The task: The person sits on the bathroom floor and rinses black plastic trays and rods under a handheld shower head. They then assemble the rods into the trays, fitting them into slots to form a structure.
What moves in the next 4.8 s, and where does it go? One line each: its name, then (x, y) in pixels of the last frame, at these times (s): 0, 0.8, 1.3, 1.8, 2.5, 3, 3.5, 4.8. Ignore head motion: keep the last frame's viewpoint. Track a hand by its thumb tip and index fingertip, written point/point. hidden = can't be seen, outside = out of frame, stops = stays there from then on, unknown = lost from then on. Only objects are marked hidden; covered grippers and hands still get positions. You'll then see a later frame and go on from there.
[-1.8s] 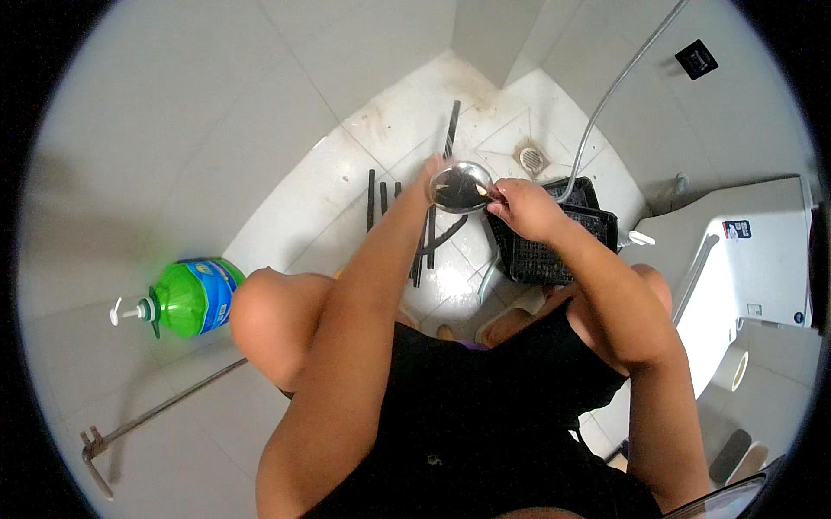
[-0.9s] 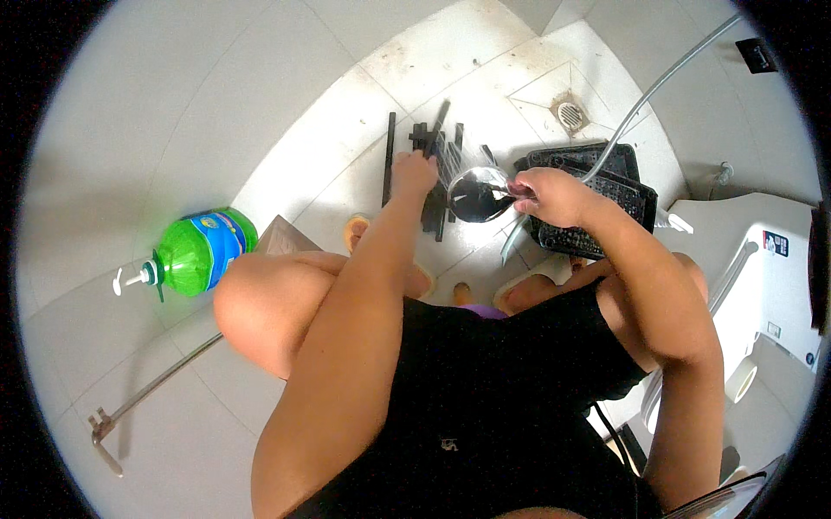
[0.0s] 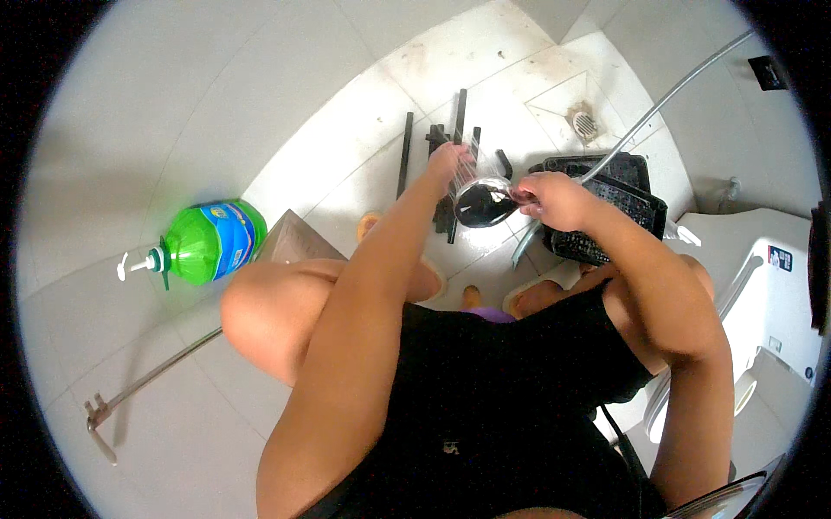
chrome handheld shower head: (484, 202) (344, 186) (336, 193) (324, 185) (417, 156) (383, 190) (488, 163) (479, 150)
straight black rod: (458, 138) (333, 181) (313, 223) (325, 186) (370, 154) (342, 161) (360, 155) (360, 155)
straight black rod: (405, 156) (405, 156) (405, 156) (405, 156) (405, 156) (405, 156) (404, 161) (383, 143)
left hand: (466, 150)/(466, 147) (356, 180)/(350, 180) (340, 209)/(343, 210) (357, 194)/(360, 197) (374, 164)/(367, 162) (359, 158)/(353, 155) (421, 170)/(408, 166) (401, 149)/(388, 146)
right hand: (524, 210)/(523, 197) (393, 196)/(397, 185) (374, 196)/(375, 185) (366, 185)/(361, 173) (445, 172)/(443, 152) (424, 204)/(424, 187) (519, 200)/(523, 178) (501, 187)/(507, 171)

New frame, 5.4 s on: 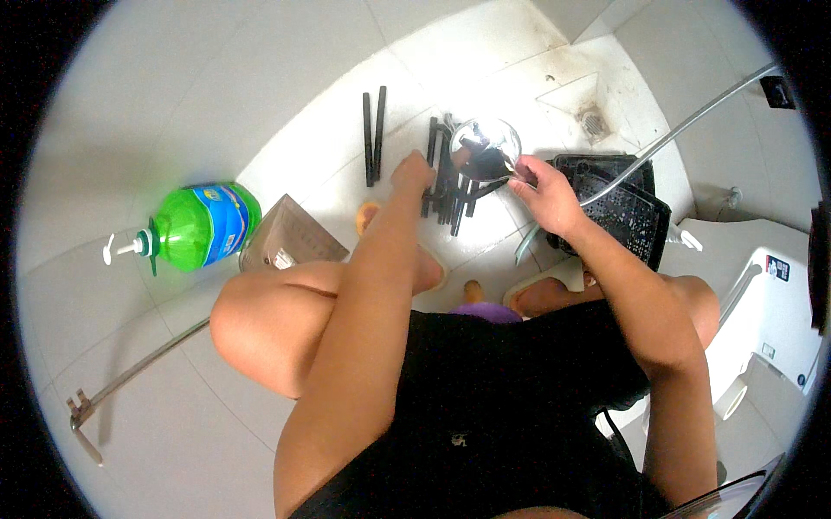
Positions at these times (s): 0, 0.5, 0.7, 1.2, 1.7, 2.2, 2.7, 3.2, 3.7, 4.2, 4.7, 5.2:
chrome handheld shower head: (484, 149) (461, 176) (478, 150) (468, 168) (492, 142) (491, 146) (480, 160) (487, 146) (489, 149) (484, 162) (500, 142) (477, 173)
straight black rod: (430, 161) (434, 113) (455, 108) (463, 107) (392, 127) (384, 123) stops
black U-shaped handle: hidden hidden hidden hidden (442, 167) (450, 148) (451, 105) (465, 113) (473, 106) (461, 111) (395, 124) (367, 151)
straight black rod: hidden hidden hidden hidden hidden hidden (447, 195) (447, 195) (447, 195) (447, 195) (447, 195) (445, 153)
left hand: (433, 169)/(419, 167) (435, 111)/(444, 115) (457, 113)/(458, 117) (472, 115)/(471, 119) (402, 139)/(382, 133) (459, 162)/(445, 154) (456, 108)/(463, 113) (476, 129)/(462, 111) (452, 112)/(450, 102) (437, 93)/(443, 91) (403, 128)/(394, 109) (449, 162)/(438, 158)
right hand: (512, 184)/(519, 170) (500, 201)/(502, 184) (504, 186)/(510, 171) (502, 196)/(505, 180) (513, 177)/(520, 163) (515, 182)/(522, 170) (509, 190)/(512, 172) (514, 179)/(519, 164) (507, 178)/(511, 160) (512, 187)/(513, 169) (522, 175)/(529, 161) (507, 198)/(510, 183)

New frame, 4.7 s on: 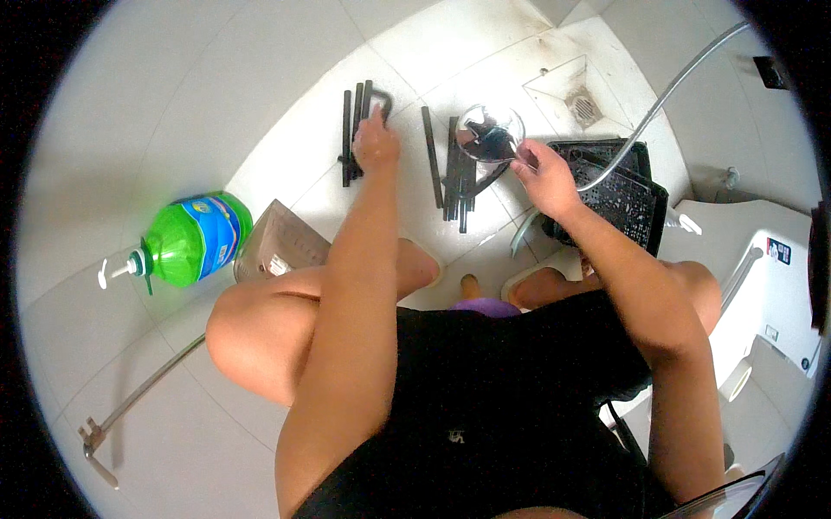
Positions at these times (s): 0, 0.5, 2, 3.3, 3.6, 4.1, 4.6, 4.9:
chrome handheld shower head: (490, 134) (468, 166) (479, 145) (474, 159) (476, 178) (480, 147) (469, 173) (493, 131)
black U-shaped handle: (380, 122) (352, 152) stops
straight black rod: (432, 157) (434, 147) (469, 102) (368, 127) stops
straight black rod: (449, 169) (449, 169) (449, 169) (445, 160) (462, 136) (455, 146) (466, 130) (386, 131)
left hand: (390, 124)/(380, 105) (440, 155)/(428, 151) (469, 111)/(469, 109) (462, 153)/(457, 150) (458, 124)/(463, 128) (459, 132)/(458, 130) (462, 130)/(464, 125) (413, 132)/(393, 124)
right hand: (514, 166)/(520, 151) (500, 191)/(503, 174) (505, 174)/(511, 158) (506, 184)/(512, 172) (502, 198)/(504, 184) (510, 174)/(515, 160) (495, 193)/(496, 177) (516, 165)/(523, 154)

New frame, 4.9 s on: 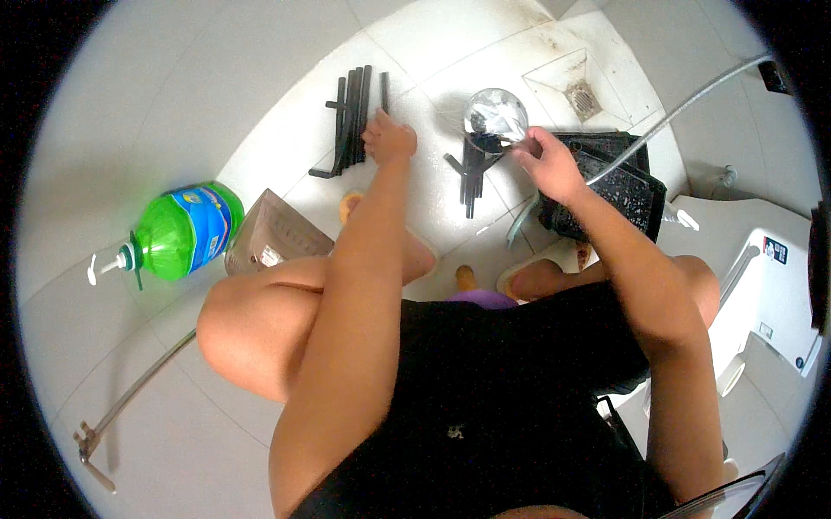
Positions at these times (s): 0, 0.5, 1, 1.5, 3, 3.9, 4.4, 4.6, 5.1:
chrome handheld shower head: (495, 121) (491, 134) (476, 169) (485, 130) (489, 141) (495, 146) (481, 152) (496, 159) (482, 178)
straight black rod: (465, 169) (470, 174) (446, 97) (453, 110) (394, 120) stops
black U-shaped handle: (488, 163) (488, 163) (488, 163) (488, 163) (477, 98) (413, 106) (409, 113) stops
straight black rod: hidden hidden hidden hidden (488, 189) (488, 189) (463, 147) (473, 139) (462, 125)
left hand: (411, 120)/(392, 112) (474, 157)/(466, 153) (436, 87)/(446, 87) (455, 94)/(465, 106) (464, 90)/(474, 101) (415, 114)/(397, 101) (468, 161)/(457, 150) (480, 162)/(467, 149) (452, 113)/(461, 113)
right hand: (517, 156)/(525, 145) (516, 166)/(523, 156) (514, 183)/(516, 170) (520, 156)/(524, 142) (522, 162)/(524, 148) (529, 167)/(530, 155) (518, 171)/(520, 162) (527, 178)/(530, 169) (515, 186)/(516, 175)

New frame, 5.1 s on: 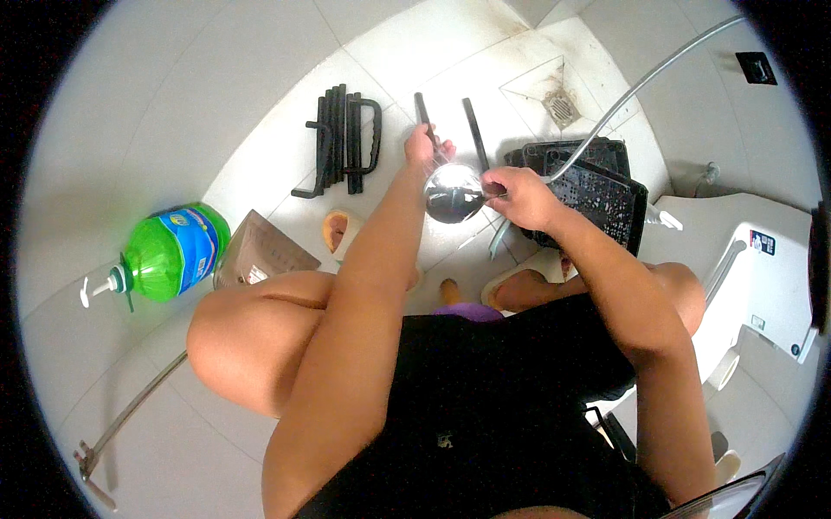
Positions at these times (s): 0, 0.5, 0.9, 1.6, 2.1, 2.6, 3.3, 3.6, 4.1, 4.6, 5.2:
chrome handheld shower head: (453, 193) (474, 145) (449, 172) (482, 135) (470, 153) (499, 115) (492, 114) (601, 71) (622, 59) (521, 104) (497, 136)
straight black rod: (431, 140) (456, 119) (449, 118) (348, 140) (348, 140) (348, 140) (348, 140) (348, 140) (348, 140) hidden hidden
straight black rod: (478, 143) (478, 143) (478, 143) (478, 143) (460, 118) (459, 130) (335, 139) (355, 140) (355, 140) hidden hidden
black perforated plastic tray: (593, 204) (593, 204) (593, 204) (593, 204) (593, 204) (593, 204) (593, 204) (593, 204) (608, 201) (575, 67) (538, 43)
left hand: (421, 128)/(431, 127) (446, 120)/(453, 129) (443, 120)/(453, 128) (393, 137)/(378, 124) (454, 146)/(447, 148) (455, 118)/(472, 131) (343, 142)/(329, 147) (494, 145)/(468, 137) (512, 142)/(499, 143) (453, 63)/(452, 57) (437, 70)/(424, 51)
right hand: (487, 198)/(487, 187) (500, 167)/(502, 151) (481, 190)/(484, 176) (506, 164)/(513, 152) (498, 181)/(504, 172) (517, 151)/(523, 143) (518, 146)/(524, 132) (611, 107)/(620, 104) (641, 107)/(649, 105) (553, 139)/(557, 128) (533, 158)/(536, 148)

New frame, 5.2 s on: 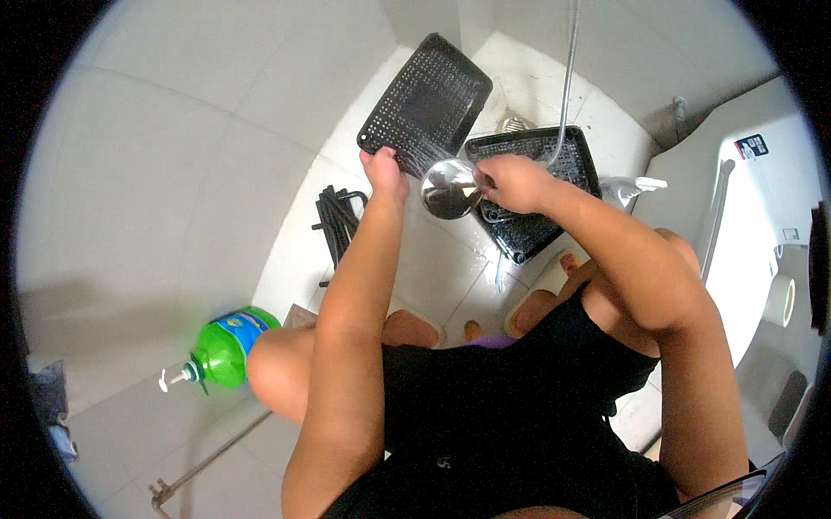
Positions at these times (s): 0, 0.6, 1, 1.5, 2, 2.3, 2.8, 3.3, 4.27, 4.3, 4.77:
chrome handheld shower head: (451, 188) (451, 182) (436, 182) (429, 174) (461, 131) (456, 162) (440, 174) (453, 179) (419, 217) (415, 220) (396, 215)
black perforated plastic tray: (426, 105) (422, 109) (431, 114) (429, 110) (405, 123) (395, 122) (427, 129) (429, 133) (408, 157) (403, 160) (380, 173)
left hand: (393, 149)/(379, 136) (375, 144)/(379, 136) (383, 143)/(397, 137) (393, 150)/(382, 140) (374, 144)/(365, 140) (372, 144)/(358, 140) (411, 182)/(408, 152) (413, 187)/(391, 154) (399, 187)/(397, 181) (391, 190)/(395, 182) (364, 200)/(362, 199)
right hand: (488, 193)/(487, 184) (485, 182)/(482, 173) (471, 179)/(467, 172) (465, 173)/(462, 165) (496, 148)/(494, 142) (496, 168)/(490, 162) (475, 182)/(474, 174) (489, 186)/(486, 180) (455, 211)/(451, 204) (451, 211)/(448, 203) (433, 211)/(429, 205)

